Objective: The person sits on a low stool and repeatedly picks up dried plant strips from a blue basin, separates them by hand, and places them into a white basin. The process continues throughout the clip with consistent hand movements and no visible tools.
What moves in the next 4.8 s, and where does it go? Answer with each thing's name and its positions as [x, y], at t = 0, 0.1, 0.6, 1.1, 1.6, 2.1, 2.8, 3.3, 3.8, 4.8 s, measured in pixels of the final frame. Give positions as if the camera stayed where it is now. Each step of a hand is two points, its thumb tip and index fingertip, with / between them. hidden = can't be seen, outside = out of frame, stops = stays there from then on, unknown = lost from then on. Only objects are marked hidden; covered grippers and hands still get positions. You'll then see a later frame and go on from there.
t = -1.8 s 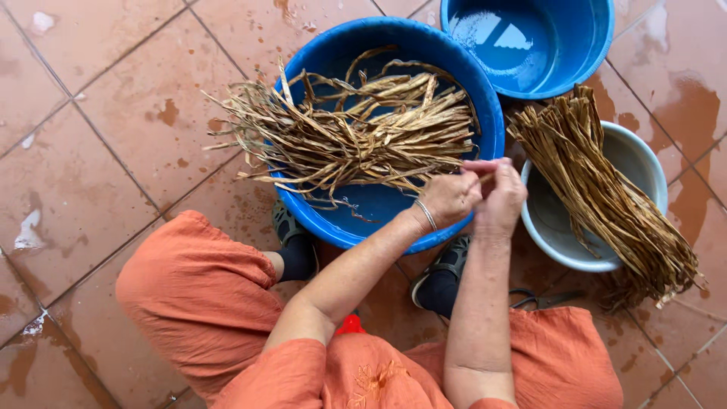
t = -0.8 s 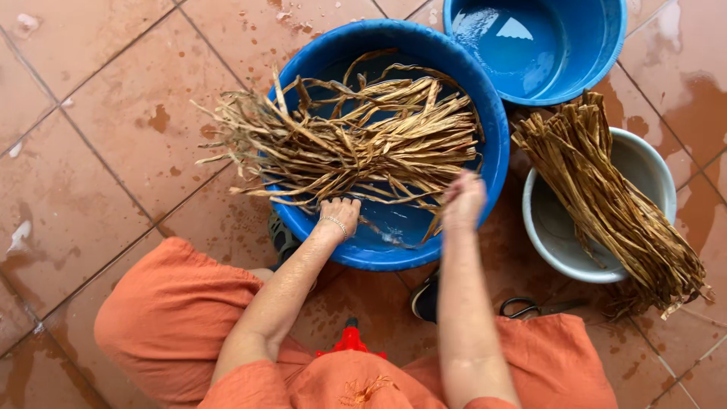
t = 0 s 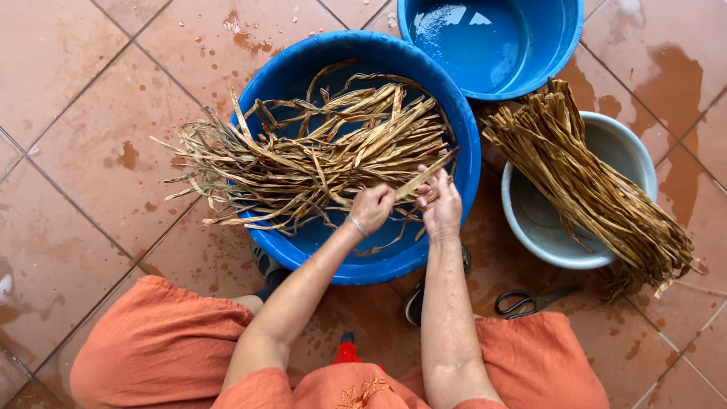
small bunch of dried plant strips: [407, 189] [410, 203] [416, 208] [427, 224] [481, 208] [397, 240] [399, 234] [406, 231] [433, 218] [348, 264]
left hand: [391, 192]/[390, 199] [392, 213]/[393, 220] [414, 206]/[411, 208] [413, 241]/[408, 244] [359, 239]/[356, 238] [353, 213]/[354, 209] [379, 169]/[377, 170] [408, 203]/[407, 197] [417, 232]/[411, 230] [393, 192]/[404, 189]
right hand: [444, 174]/[434, 169] [449, 177]/[439, 172] [428, 189]/[412, 187] [500, 161]/[487, 165] [644, 149]/[627, 150] [418, 183]/[420, 191] [423, 182]/[415, 183] [421, 182]/[412, 181] [505, 175]/[491, 179] [346, 230]/[347, 237]

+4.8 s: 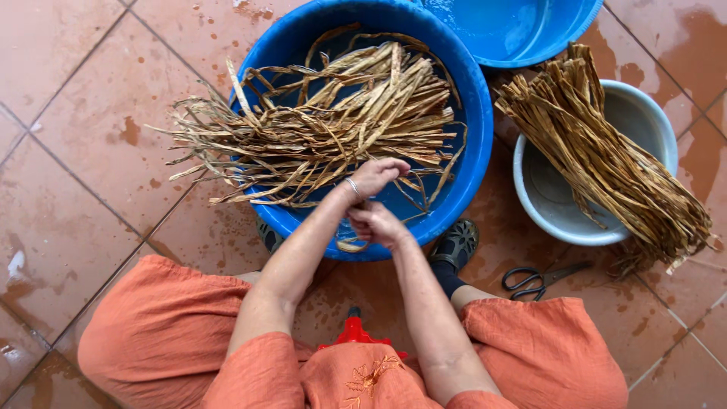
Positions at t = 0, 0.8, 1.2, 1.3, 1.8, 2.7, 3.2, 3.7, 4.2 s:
small bunch of dried plant strips: [354, 242] [372, 219] [375, 220] [376, 221] [425, 207] [467, 198] [407, 204] [384, 221] [425, 191]
left hand: [399, 169]/[410, 166] [332, 218]/[332, 214] [394, 175]/[395, 170] [397, 171]/[394, 167] [437, 166]/[438, 160] [404, 221]/[403, 220] [345, 201]/[347, 195] [392, 175]/[388, 177] [415, 183]/[418, 186]
right hand: [351, 208]/[352, 216] [429, 168]/[425, 175] [412, 176]/[411, 187] [412, 175]/[414, 184] [458, 157]/[458, 157] [617, 163]/[598, 160] [446, 159]/[441, 168] [407, 184]/[404, 192] [444, 163]/[436, 163]

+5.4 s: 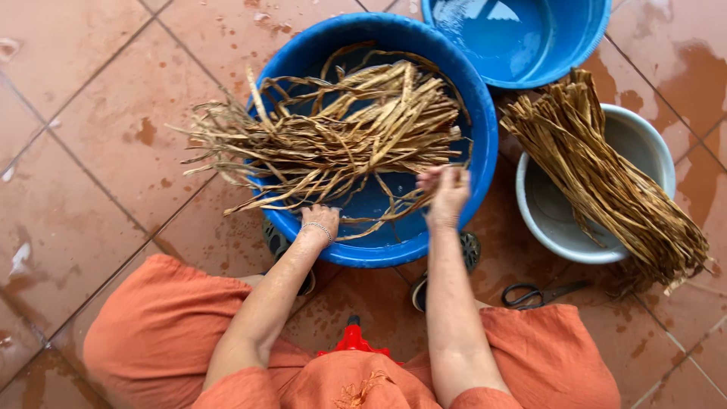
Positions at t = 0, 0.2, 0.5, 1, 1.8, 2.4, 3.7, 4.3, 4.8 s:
small bunch of dried plant strips: [403, 209] [382, 218] [400, 211] [430, 200] [446, 201] [485, 192] [428, 197] [438, 190] [441, 197]
left hand: [333, 222]/[333, 214] [369, 203]/[367, 197] [395, 176]/[398, 161] [422, 190]/[421, 182] [418, 221]/[414, 222] [360, 220]/[356, 221] [417, 190]/[415, 179] [432, 203]/[423, 200] [430, 217]/[424, 216]
right hand: [448, 168]/[441, 171] [387, 188]/[385, 190] [424, 172]/[421, 175] [445, 165]/[441, 166] [527, 162]/[511, 166] [640, 147]/[621, 148] [440, 170]/[442, 166] [457, 165]/[447, 168] [495, 154]/[488, 155]

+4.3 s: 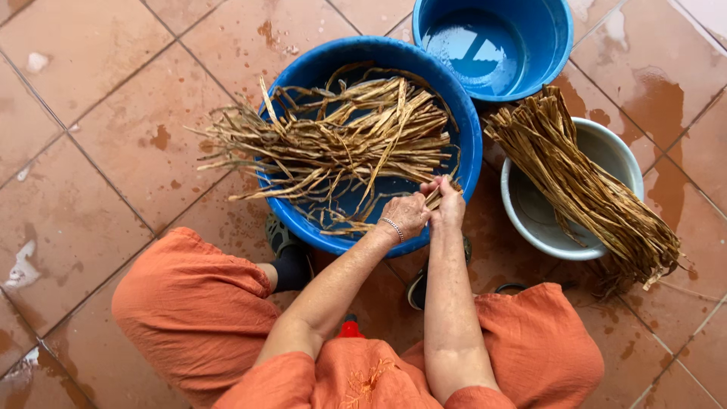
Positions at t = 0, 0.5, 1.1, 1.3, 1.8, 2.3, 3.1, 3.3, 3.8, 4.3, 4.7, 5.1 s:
small bunch of dried plant strips: [432, 199] [434, 207] [465, 190] [411, 202] [394, 216] [400, 212] [402, 213] [406, 210] [418, 198] [442, 189] [424, 198] [384, 220]
left hand: [427, 209]/[418, 208] [425, 221]/[419, 221] [357, 219]/[357, 218] [341, 223]/[341, 220] [383, 167]/[378, 160] [384, 215]/[383, 210] [395, 195]/[396, 195] [398, 196]/[400, 199] [412, 189]/[414, 196] [399, 211]/[397, 214] [350, 218]/[354, 213] [385, 172]/[394, 174]
right hand: [448, 177]/[439, 181] [481, 170]/[476, 171] [571, 161]/[557, 161] [478, 164]/[467, 167] [398, 189]/[396, 191] [421, 174]/[421, 172] [407, 186]/[411, 182] [411, 183]/[414, 180] [430, 164]/[423, 168] [538, 142]/[526, 143] [504, 161]/[493, 165] [371, 196]/[368, 204]

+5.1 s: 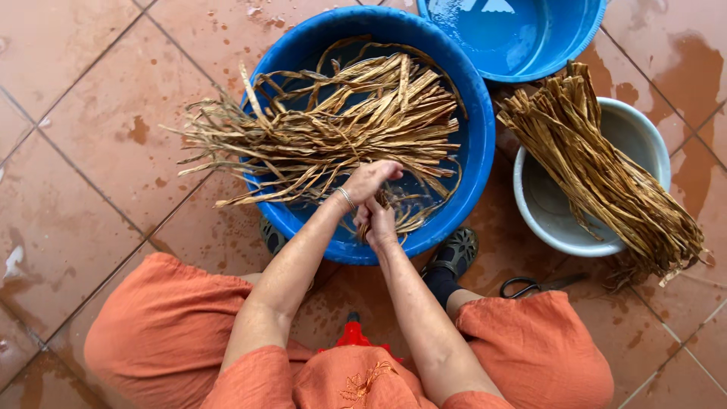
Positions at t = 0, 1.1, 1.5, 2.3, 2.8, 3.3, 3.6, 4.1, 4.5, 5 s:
small bunch of dried plant strips: [386, 214] [380, 224] [409, 208] [470, 179] [489, 172] [464, 178] [393, 210] [378, 231] [394, 217] [448, 191]
left hand: [387, 164]/[397, 164] [361, 230]/[365, 212] [405, 180]/[406, 160] [453, 198]/[451, 194] [382, 215]/[381, 213] [341, 212]/[344, 206] [349, 193]/[351, 192] [408, 177]/[412, 171] [413, 158]/[417, 149] [444, 172]/[447, 168]
right hand: [372, 188]/[369, 197] [407, 190]/[411, 197] [439, 161]/[441, 165] [554, 132]/[540, 131] [648, 114]/[636, 112] [597, 148]/[573, 145] [402, 184]/[401, 195] [390, 196]/[391, 202] [426, 181]/[425, 181] [463, 162]/[454, 155]

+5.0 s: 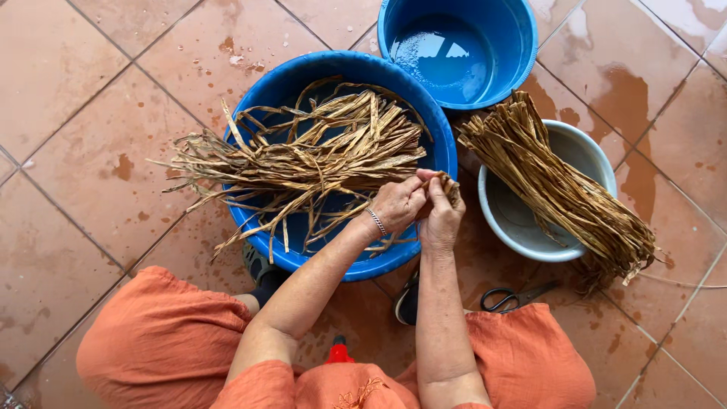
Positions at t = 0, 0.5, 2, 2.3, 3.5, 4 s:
small bunch of dried plant strips: [426, 204] [431, 199] [372, 219] [376, 227] [408, 220] [426, 188]
left hand: [421, 187]/[423, 184] [405, 222]/[403, 222] [356, 214]/[347, 240] [383, 195]/[380, 190] [415, 192]/[410, 196] [417, 205]/[413, 207]
right hand: [437, 177]/[428, 171] [517, 158]/[507, 158] [405, 174]/[403, 178] [413, 195]/[404, 197] [426, 175]/[410, 177] [473, 144]/[463, 150]

